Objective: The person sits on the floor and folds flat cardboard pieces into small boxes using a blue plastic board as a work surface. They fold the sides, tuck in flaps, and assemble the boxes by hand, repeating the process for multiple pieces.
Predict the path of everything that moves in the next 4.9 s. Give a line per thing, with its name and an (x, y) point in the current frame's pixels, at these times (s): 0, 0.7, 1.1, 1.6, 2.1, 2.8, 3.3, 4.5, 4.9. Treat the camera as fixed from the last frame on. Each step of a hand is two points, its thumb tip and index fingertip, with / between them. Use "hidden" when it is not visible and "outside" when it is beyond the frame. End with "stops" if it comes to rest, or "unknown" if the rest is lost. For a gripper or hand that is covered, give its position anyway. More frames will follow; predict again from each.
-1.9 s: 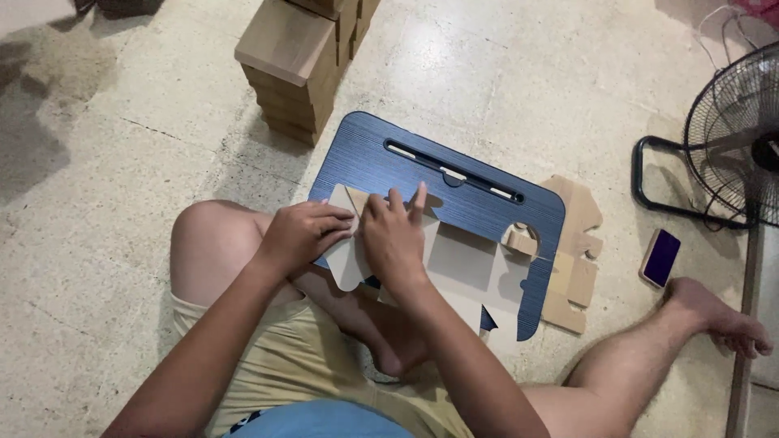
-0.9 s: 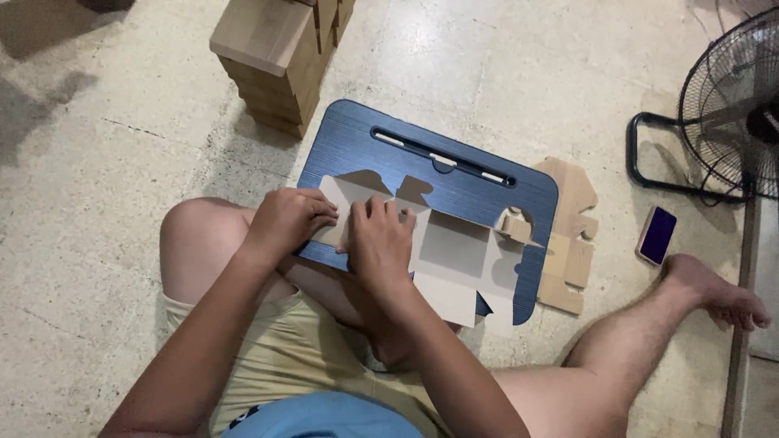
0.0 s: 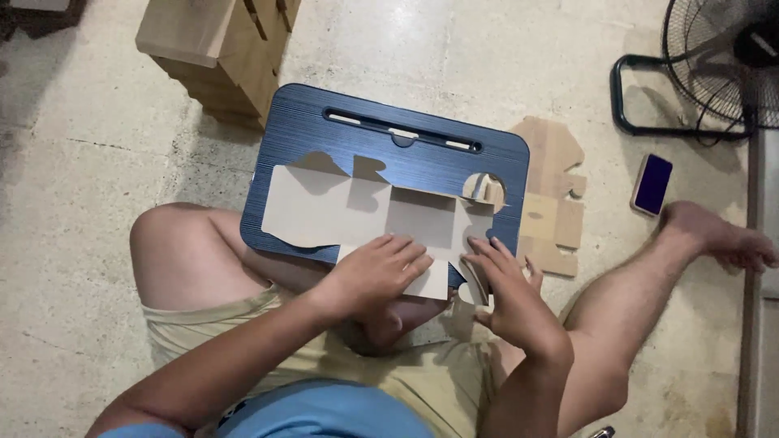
wood-patterned cardboard box: (389, 223) (392, 215) (391, 215) (391, 217) (392, 214) (386, 211) (383, 213) (404, 191) (390, 195)
left hand: (394, 321)/(426, 257) (408, 245)/(407, 248) (406, 246)/(408, 245) (407, 250)/(412, 254) (407, 246)/(409, 247) (370, 283)/(379, 228) (355, 250)/(363, 248) (373, 202)/(382, 198) (364, 263)/(373, 243)
right hand: (470, 319)/(465, 259) (453, 255)/(455, 254) (448, 249)/(450, 245) (434, 253)/(432, 253) (430, 250)/(430, 253) (432, 245)/(418, 246) (428, 244)/(417, 242) (388, 285)/(399, 255) (405, 263)/(396, 259)

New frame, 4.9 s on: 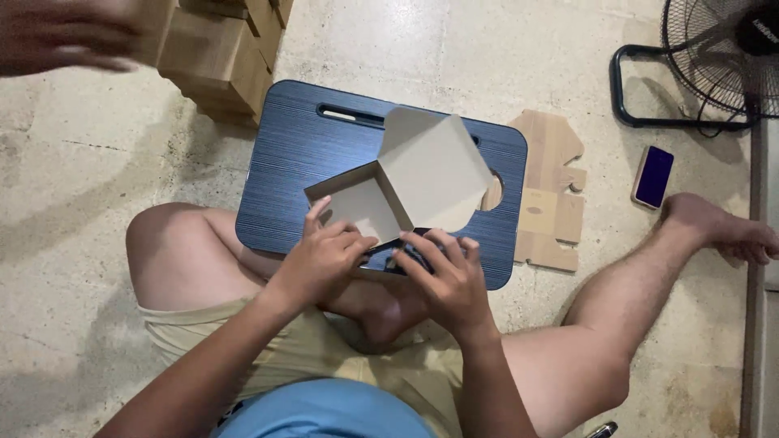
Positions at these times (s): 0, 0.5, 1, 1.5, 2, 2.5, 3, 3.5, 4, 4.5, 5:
wood-patterned cardboard box: (389, 189) (428, 195) (435, 194) (430, 190) (436, 188) (435, 190) (441, 193) (412, 201) (414, 201) (428, 242) (428, 265)
left hand: (365, 257)/(374, 237) (392, 231)/(401, 228) (403, 239)/(409, 232) (374, 241)/(378, 225) (387, 231)/(382, 226) (397, 228)/(398, 222) (396, 230)/(396, 225) (373, 208)/(356, 169) (406, 245)/(347, 164) (415, 299)/(424, 215) (423, 317)/(438, 229)
right hand: (405, 258)/(395, 253) (426, 239)/(427, 245) (418, 234)/(423, 234) (426, 229)/(417, 231) (434, 230)/(417, 231) (429, 230)/(412, 229) (424, 237)/(415, 236) (473, 235)/(479, 236) (478, 242)/(491, 237) (448, 245)/(459, 237) (438, 262)/(457, 252)

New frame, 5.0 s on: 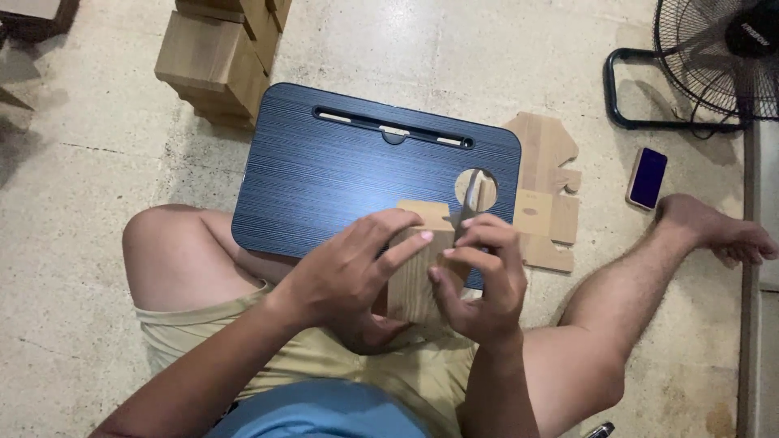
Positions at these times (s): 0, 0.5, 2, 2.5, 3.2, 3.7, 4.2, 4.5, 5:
wood-patterned cardboard box: (422, 265) (423, 259) (387, 239) (395, 244) (393, 254) (394, 256) (395, 256) (398, 253) (384, 250)
left hand: (418, 317)/(431, 230) (408, 314)/(424, 224) (387, 296)/(373, 191) (388, 301)/(386, 210) (387, 311)/(398, 247) (391, 313)/(389, 252) (395, 306)/(390, 245) (404, 309)/(385, 247) (393, 303)/(378, 232)
right hand: (432, 262)/(451, 253) (463, 316)/(492, 193) (439, 249)/(417, 243) (428, 261)/(407, 251) (425, 264)/(419, 257) (428, 264)/(413, 260) (434, 278)/(400, 254) (465, 301)/(439, 212) (430, 320)/(409, 219)

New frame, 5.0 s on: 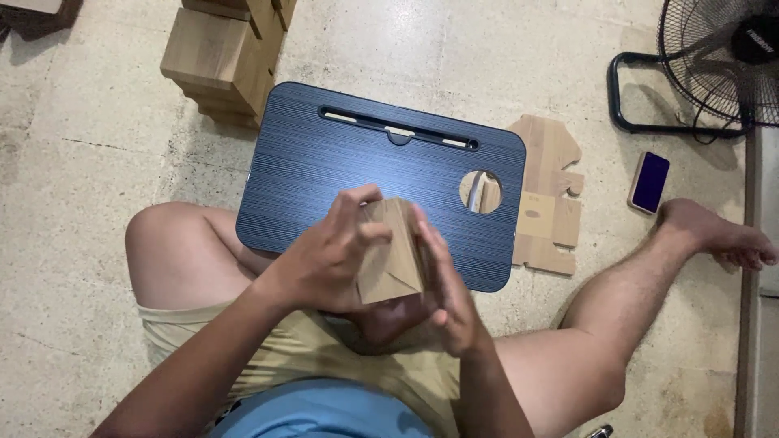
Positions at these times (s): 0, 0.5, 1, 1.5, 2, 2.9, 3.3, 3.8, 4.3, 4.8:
wood-patterned cardboard box: (392, 252) (348, 209) (378, 8) (386, 3) hidden hidden hidden hidden hidden hidden
wood-patterned flat cardboard box blank: (550, 196) (550, 196) (550, 196) (550, 196) (559, 153) (541, 168) (594, 183) (400, 181) (394, 195) (393, 195)
left hand: (399, 304)/(385, 233) (345, 272)/(303, 176) (419, 226)/(407, 185) (440, 217)/(429, 195) (410, 200)/(403, 178) (433, 212)/(435, 196) (446, 226)/(444, 214) (427, 277)/(426, 251) (412, 245)/(418, 186) (412, 247)/(424, 192)
right hand: (438, 322)/(416, 220) (376, 259)/(394, 210) (381, 61)/(406, 23) (474, 128)/(502, 90) (572, 195)/(602, 180) (552, 209)/(580, 211) (636, 209)/(646, 210) (441, 255)/(434, 257) (456, 259)/(495, 231) (457, 260)/(505, 226)

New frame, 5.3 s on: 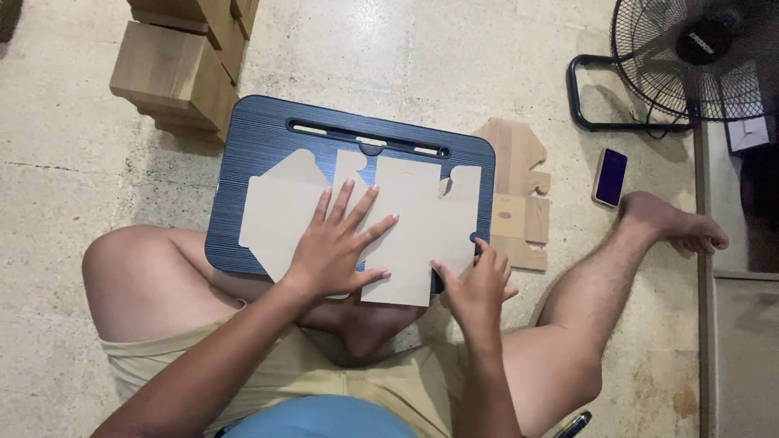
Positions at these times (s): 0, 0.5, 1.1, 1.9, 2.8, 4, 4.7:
wood-patterned flat cardboard box blank: (365, 227) (349, 226) (345, 225) (344, 225) (366, 232) (355, 218) (357, 219)
left hand: (388, 275)/(397, 220) (389, 269)/(396, 214) (390, 270)/(397, 223) (390, 269)/(396, 220) (362, 274)/(375, 229) (345, 240)/(326, 187) (345, 240)/(337, 192)
right hand: (434, 266)/(477, 242) (378, 283)/(406, 235) (391, 227)/(412, 181) (385, 238)/(409, 192) (465, 277)/(471, 251) (348, 256)/(364, 212) (355, 274)/(382, 227)

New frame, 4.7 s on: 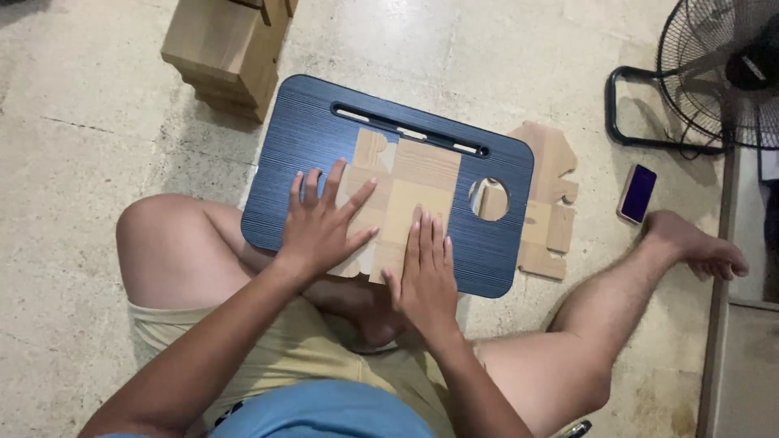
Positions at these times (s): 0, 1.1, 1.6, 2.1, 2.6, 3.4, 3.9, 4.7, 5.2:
wood-patterned flat cardboard box blank: (396, 211) (395, 209) (402, 212) (411, 211) (400, 218) (408, 223) (413, 224) stops
left hand: (376, 230)/(373, 181) (372, 246)/(339, 200) (397, 238)/(360, 206) (440, 290)/(442, 218) (446, 279)/(443, 237) (325, 192)/(297, 183) (380, 269)/(363, 231) (381, 284)/(359, 219) (403, 224)/(366, 163)
right hand: (383, 265)/(415, 220) (381, 280)/(413, 233) (386, 281)/(420, 228) (481, 296)/(458, 227) (452, 265)/(497, 231) (497, 288)/(506, 237) (470, 248)/(472, 214) (385, 233)/(390, 192) (387, 233)/(392, 190)

